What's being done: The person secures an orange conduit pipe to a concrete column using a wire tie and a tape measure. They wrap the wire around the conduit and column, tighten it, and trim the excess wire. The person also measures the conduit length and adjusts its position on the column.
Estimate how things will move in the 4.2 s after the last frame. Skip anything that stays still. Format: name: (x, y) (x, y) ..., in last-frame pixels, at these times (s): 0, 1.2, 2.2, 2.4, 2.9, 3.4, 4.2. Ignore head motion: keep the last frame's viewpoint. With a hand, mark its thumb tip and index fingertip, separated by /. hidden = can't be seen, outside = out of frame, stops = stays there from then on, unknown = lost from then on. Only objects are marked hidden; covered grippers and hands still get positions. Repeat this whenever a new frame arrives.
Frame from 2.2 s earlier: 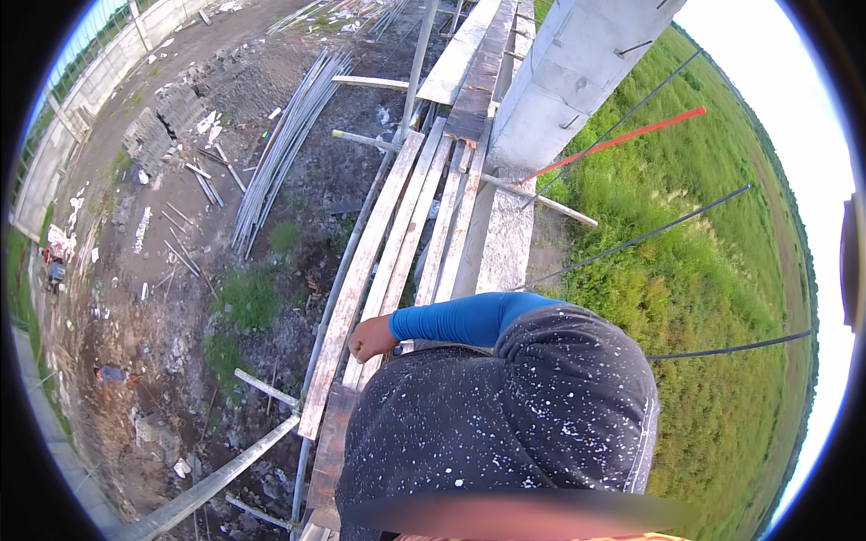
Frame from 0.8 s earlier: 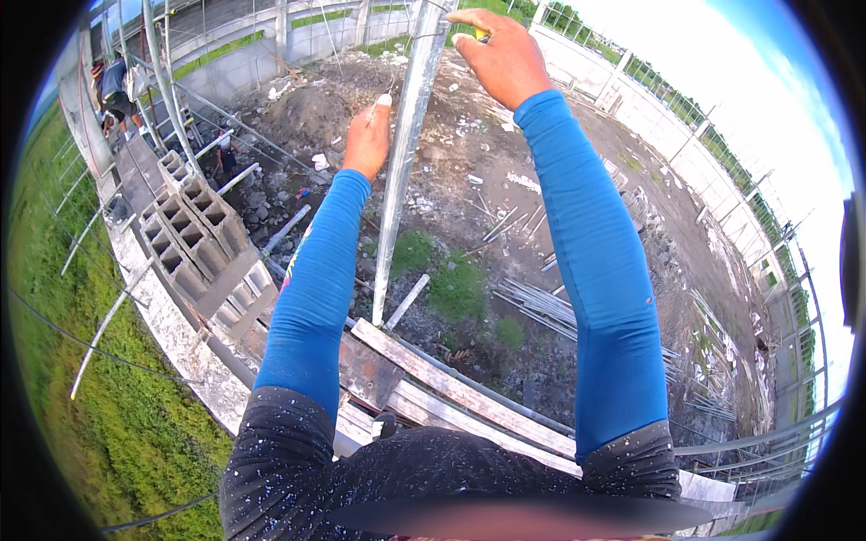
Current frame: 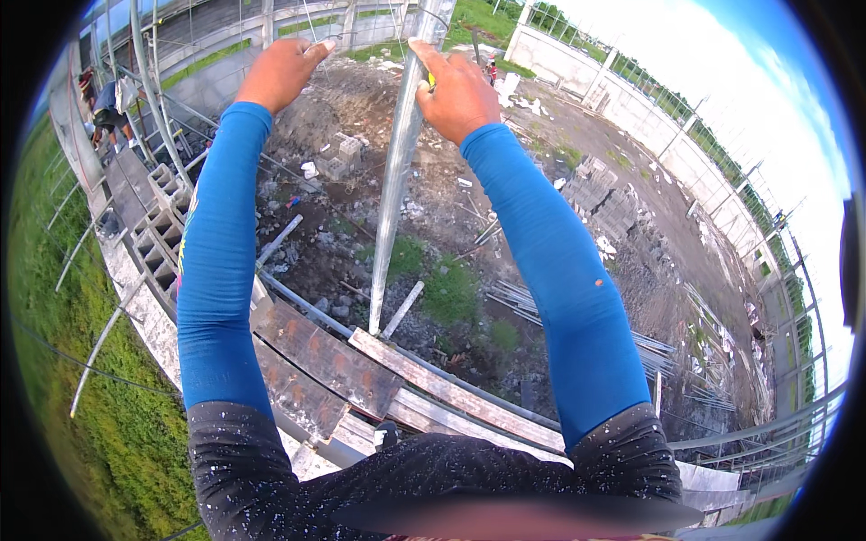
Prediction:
thin tie wire: (363, 11) (355, 114) (316, 132) (333, 167) (360, 193) (313, 133) hidden
yellow tape measure: (432, 81) (542, 106) (424, 124) (405, 136) (415, 133) hidden hidden
left hand: (334, 44)/(313, 54) (305, 98)/(300, 118) (270, 185)/(267, 199) (285, 224)/(276, 234) (310, 232)/(296, 243) (230, 153)/(234, 174) (365, 373)/(357, 374)
right hand: (424, 86)/(418, 50) (533, 114)/(528, 98) (426, 128)/(413, 94) (399, 147)/(398, 127) (402, 143)/(403, 132) (472, 187)/(442, 163) (501, 519)/(500, 521)

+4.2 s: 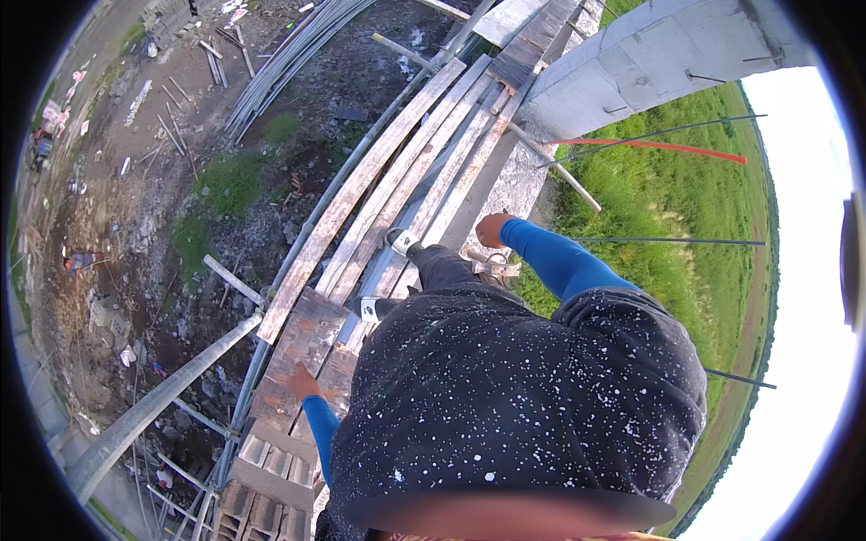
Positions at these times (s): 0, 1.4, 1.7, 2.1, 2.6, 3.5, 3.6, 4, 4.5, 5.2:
thin tie wire: hidden (479, 80) (494, 59) (560, 50) (625, 48) (659, 51) (662, 51) (667, 58) (674, 51) (671, 24)
yellow tape measure: hidden (575, 162) (588, 128) (621, 119) (665, 107) hidden hidden hidden hidden (661, 139)
left hand: (300, 361)/(303, 367) (437, 59)/(430, 69) (454, 31)/(445, 38) (527, 18)/(516, 22) (588, 8)/(578, 11) (606, 3)/(613, 24) outside/(616, 20) (633, 3)/(635, 13) (669, 44)/(666, 47) (670, 20)/(666, 24)
right hand: (485, 239)/(487, 237) (580, 144)/(566, 145) (586, 106)/(577, 114) (632, 108)/(617, 109) (675, 104)/(664, 101) (692, 76)/(688, 78) (693, 76)/(690, 78) (693, 90)/(691, 91) (683, 74)/(691, 76) (671, 136)/(672, 146)

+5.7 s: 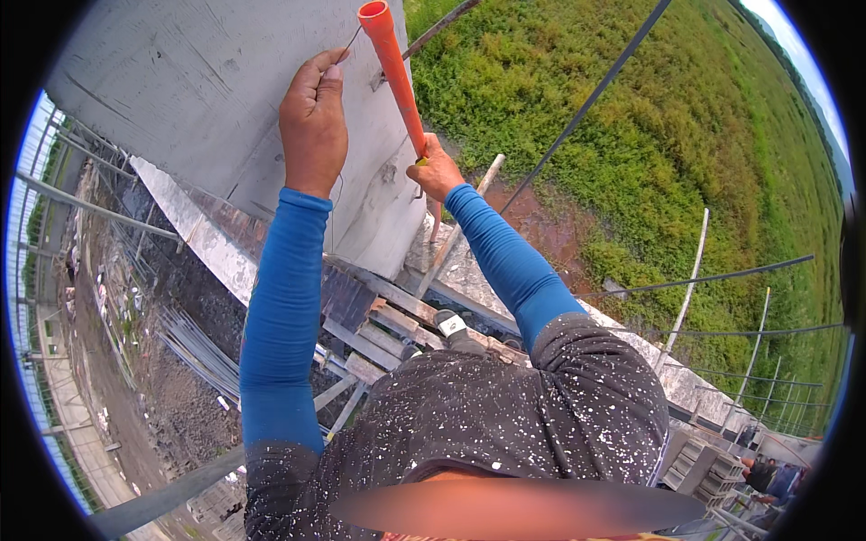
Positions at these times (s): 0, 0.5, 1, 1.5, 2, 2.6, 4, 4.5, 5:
orange conduit pipe: (419, 145) (431, 140) (417, 124) (422, 118) (422, 116) (424, 113) (440, 152) (425, 130) (418, 131)
thin tie wire: (333, 81) (337, 74) (369, 51) (374, 54) (373, 64) (384, 73) hidden hidden (380, 89)
yellow tape measure: (422, 162) (429, 156) (445, 133) (465, 104) (441, 72) hidden hidden hidden (424, 139)
left hand: (334, 77)/(345, 66) (344, 80)/(350, 66) (389, 52)/(370, 52) (400, 54)/(387, 51) (392, 62)/(383, 58) (398, 82)/(377, 64) (356, 41)/(358, 62) (354, 52)/(355, 69) (366, 91)/(374, 104)
right hand: (413, 170)/(422, 144) (428, 165)/(433, 138) (423, 152)/(420, 132) (446, 73)/(435, 87) (421, 45)/(414, 51) (404, 31)/(394, 29) (397, 31)/(385, 28) (421, 146)/(422, 123) (419, 142)/(420, 124)

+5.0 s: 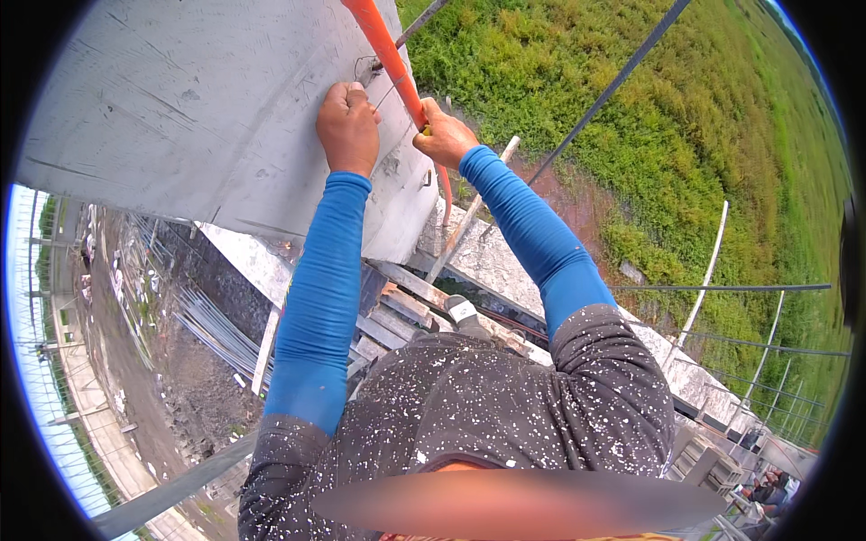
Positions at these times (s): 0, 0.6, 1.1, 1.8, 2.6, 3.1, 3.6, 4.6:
thin tie wire: (372, 84) (368, 85) (366, 77) (376, 88) (376, 88) (378, 69) (366, 69) (363, 65)
yellow tape measure: (426, 131) (429, 79) (418, 78) (436, 76) (422, 130) (428, 123) (436, 115) (442, 112)
left hand: (357, 87)/(367, 100) (356, 94)/(370, 105) (364, 92)/(360, 102) (390, 114)/(389, 121) (377, 114)/(370, 117) (350, 66)/(337, 74) (347, 66)/(331, 75) (339, 62)/(326, 69)
right hand: (421, 135)/(422, 115) (393, 98)/(407, 54) (387, 90)/(401, 54) (402, 78)/(419, 61) (385, 101)/(387, 108) (450, 152)/(459, 155) (380, 76)/(408, 104) (387, 72)/(396, 72)

